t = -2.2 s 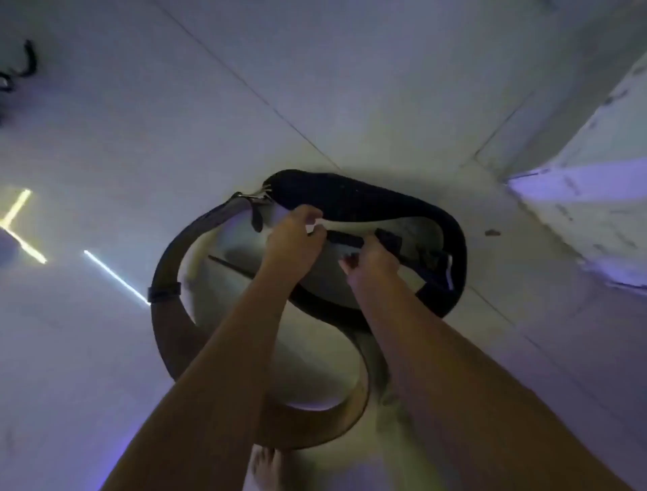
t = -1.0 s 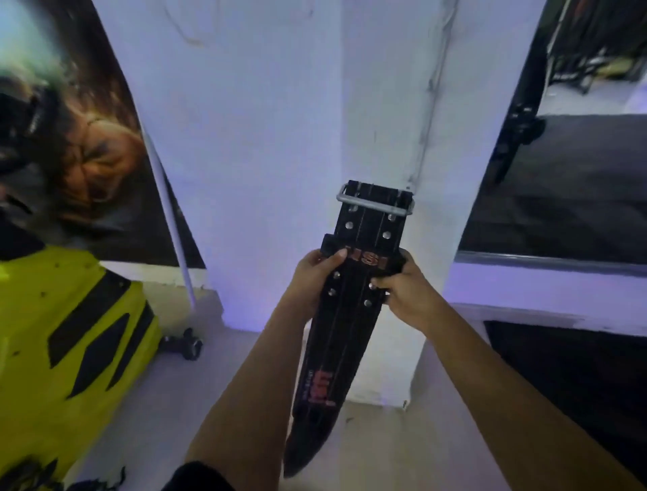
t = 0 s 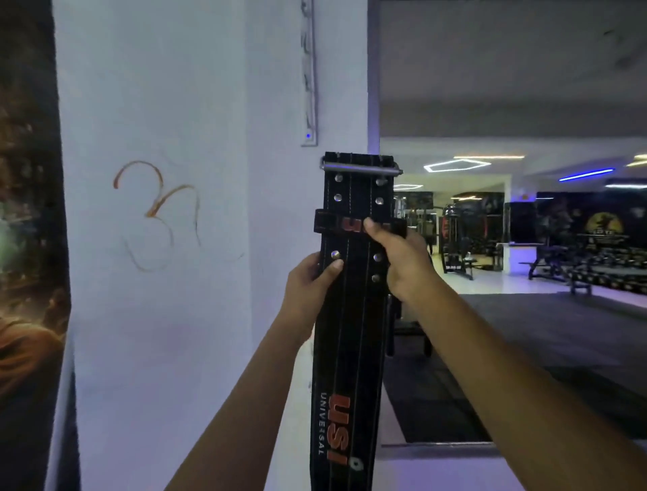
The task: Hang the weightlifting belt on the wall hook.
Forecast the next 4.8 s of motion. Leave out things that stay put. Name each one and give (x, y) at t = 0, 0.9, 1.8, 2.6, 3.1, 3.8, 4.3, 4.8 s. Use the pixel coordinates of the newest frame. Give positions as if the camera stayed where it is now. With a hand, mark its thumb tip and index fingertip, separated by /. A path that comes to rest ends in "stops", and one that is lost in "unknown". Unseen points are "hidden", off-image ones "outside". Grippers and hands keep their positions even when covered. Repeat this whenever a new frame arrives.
black USI weightlifting belt with red logo: (350, 359) (344, 384) (334, 356) (344, 381) (352, 386) (352, 382) (352, 384) (347, 396)
left hand: (339, 262)/(344, 254) (335, 302)/(340, 288) (325, 339)/(333, 328) (326, 298)/(342, 306) (341, 197)/(341, 202) (339, 193)/(341, 194) (332, 197)/(334, 199) (339, 207)/(335, 199)
right hand: (364, 219)/(368, 222) (347, 207)/(350, 218) (357, 181)/(360, 188) (361, 202)/(365, 202) (361, 317)/(352, 302) (371, 401)/(360, 368) (370, 353)/(366, 333) (361, 178)/(363, 186)

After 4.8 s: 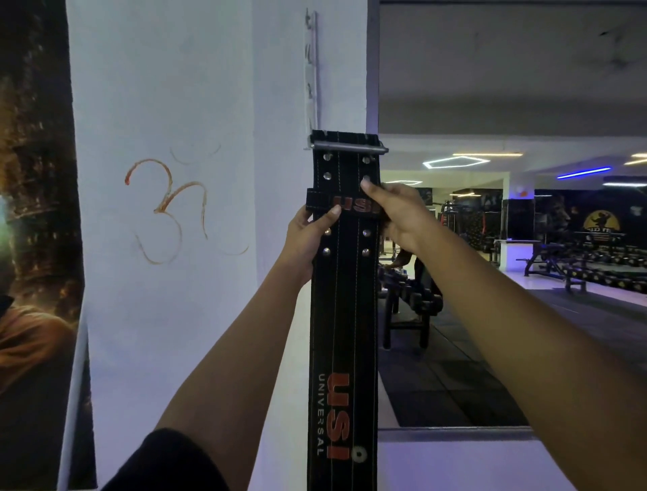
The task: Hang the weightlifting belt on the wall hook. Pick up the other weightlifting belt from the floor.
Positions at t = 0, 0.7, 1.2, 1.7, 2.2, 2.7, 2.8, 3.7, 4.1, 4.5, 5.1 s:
black USI weightlifting belt with red logo: (345, 370) (341, 357) (337, 310) (321, 266) (322, 264) (318, 278) (314, 283) (291, 296) stops
left hand: (339, 209)/(336, 202) (318, 176)/(322, 166) (299, 165)/(304, 168) (294, 121)/(297, 130) (290, 125)/(292, 134) (297, 147)/(290, 148) (295, 155)/(285, 154) outside outside outside outside
right hand: (359, 185)/(360, 192) (361, 193)/(374, 168) (350, 166)/(348, 164) (336, 125)/(330, 135) (327, 127)/(326, 139) (325, 154)/(324, 164) (326, 157)/(325, 162) outside outside outside outside

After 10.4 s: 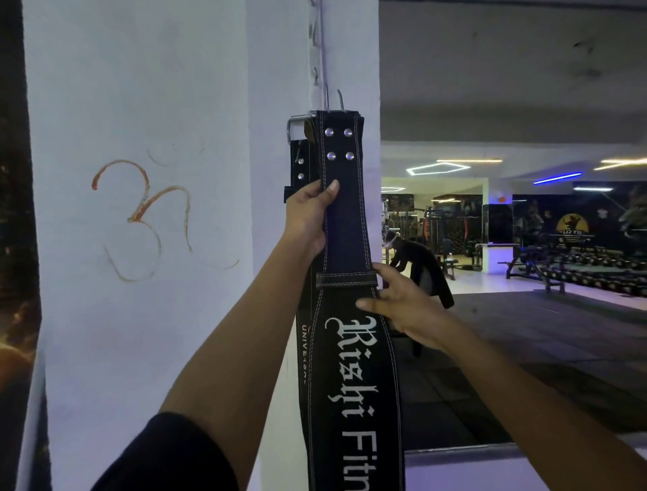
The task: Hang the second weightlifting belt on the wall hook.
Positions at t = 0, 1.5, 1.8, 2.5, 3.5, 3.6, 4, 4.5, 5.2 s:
black Rishi Fitness weightlifting belt with tan lining: (353, 364) (349, 363) (343, 377) (342, 380) (323, 274) (325, 264) (329, 238) (327, 248) (325, 259)
left hand: (339, 187)/(345, 183) (337, 194)/(341, 188) (340, 210)/(342, 201) (302, 160)/(308, 169) (302, 93)/(307, 103) (302, 82)/(307, 94) (302, 75)/(299, 84) (303, 87)/(294, 88) (313, 108)/(302, 99)
right hand: (355, 302)/(352, 269) (360, 183)/(351, 197) (350, 140)/(345, 154) (332, 155)/(325, 161) (331, 94)/(341, 103) (331, 83)/(342, 92) (328, 72)/(340, 72) (327, 91)/(341, 83) (322, 111)/(330, 112)

